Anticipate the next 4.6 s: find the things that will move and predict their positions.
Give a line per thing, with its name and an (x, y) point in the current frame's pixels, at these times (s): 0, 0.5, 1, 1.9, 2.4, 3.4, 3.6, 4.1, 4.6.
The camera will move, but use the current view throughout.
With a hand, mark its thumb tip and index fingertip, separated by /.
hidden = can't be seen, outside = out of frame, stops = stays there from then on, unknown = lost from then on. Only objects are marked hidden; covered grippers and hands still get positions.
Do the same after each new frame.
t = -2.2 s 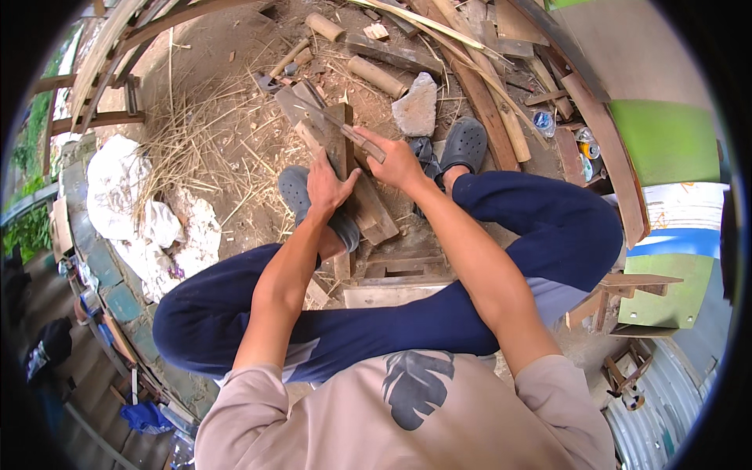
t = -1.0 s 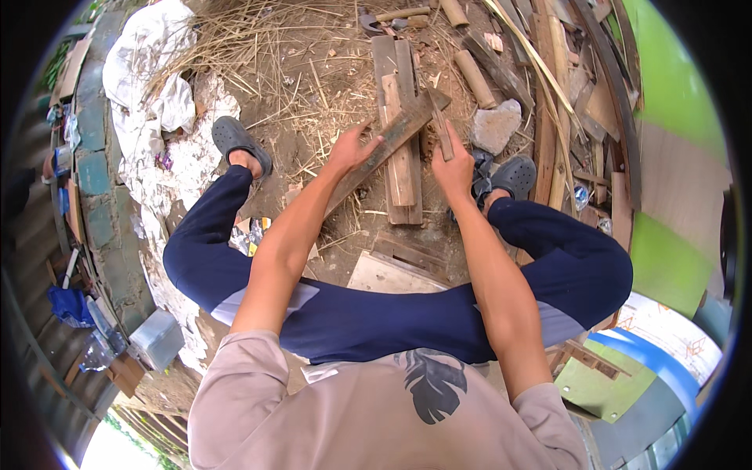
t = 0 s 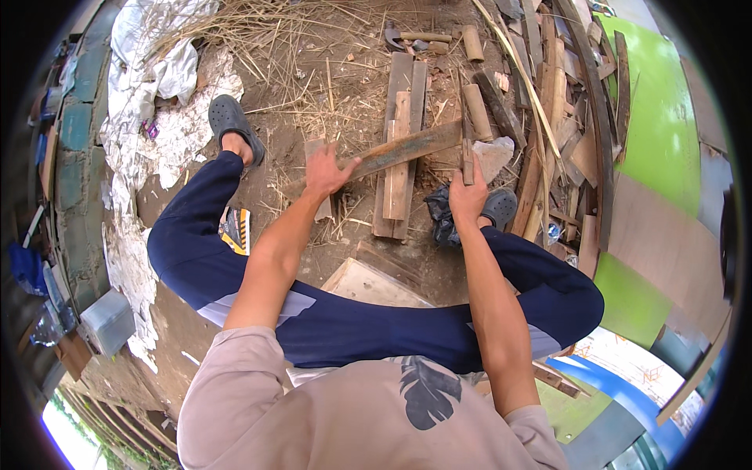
hand saw with wooden handle: (464, 132) (458, 148) (457, 151) (467, 135) (465, 183) (459, 234) (464, 151) (462, 163) (465, 146)
dark wooden plank with angled end: (397, 152) (403, 144) (425, 146) (395, 160) (414, 159) (434, 159) stops
left hand: (358, 164)/(334, 142) (384, 174)/(370, 140) (442, 123)/(427, 130) (437, 130)/(424, 149) (434, 125)/(420, 139) stops
right hand: (458, 171)/(474, 152) (447, 162)/(467, 145) (448, 173)/(466, 156) (463, 171)/(477, 149) (458, 205)/(476, 174) (449, 243)/(471, 207) (453, 190)/(465, 163) (453, 192)/(469, 165) (459, 177)/(472, 150)

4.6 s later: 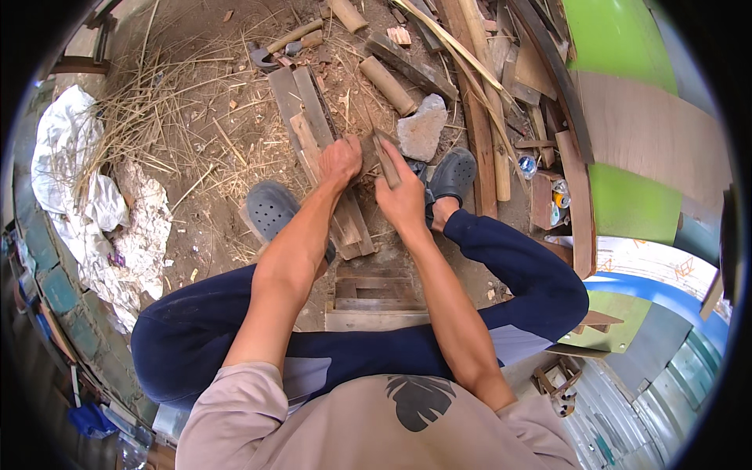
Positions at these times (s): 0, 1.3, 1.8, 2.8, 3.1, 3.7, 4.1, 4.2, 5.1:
hand saw with wooden handle: (380, 149) (377, 148) (380, 157) (382, 164) (381, 153) (381, 169) (381, 160) (373, 139) (383, 171)
right hand: (388, 186)/(390, 148) (387, 194)/(388, 156) (386, 195)/(389, 158) (393, 212)/(394, 171) (388, 188)/(392, 151) (387, 214)/(393, 170) (384, 187)/(390, 149) (381, 185)/(385, 147) (390, 218)/(396, 179)

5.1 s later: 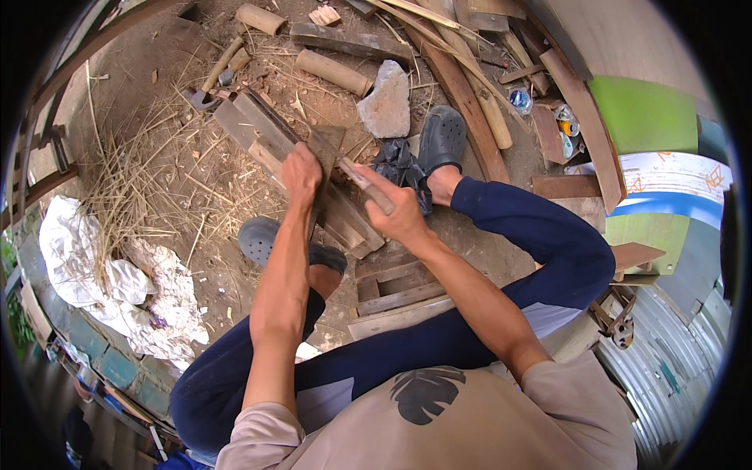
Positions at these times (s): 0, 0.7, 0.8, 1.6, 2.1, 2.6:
hand saw with wooden handle: (350, 173) (333, 165) (355, 190) (479, 217) (447, 210) (423, 224)
dark wooden plank with angled end: (320, 176) (317, 186) (319, 186) (309, 217) stops
left hand: (305, 145)/(308, 158) (301, 142)/(305, 158) (301, 139)/(304, 157) (372, 162)/(347, 130) (369, 183)/(356, 151) (374, 190)/(373, 173)
right hand: (376, 218)/(366, 177) (359, 208)/(346, 167) (386, 246)/(375, 201) (494, 282)/(503, 247) (472, 265)/(478, 231) (454, 269)/(457, 234)

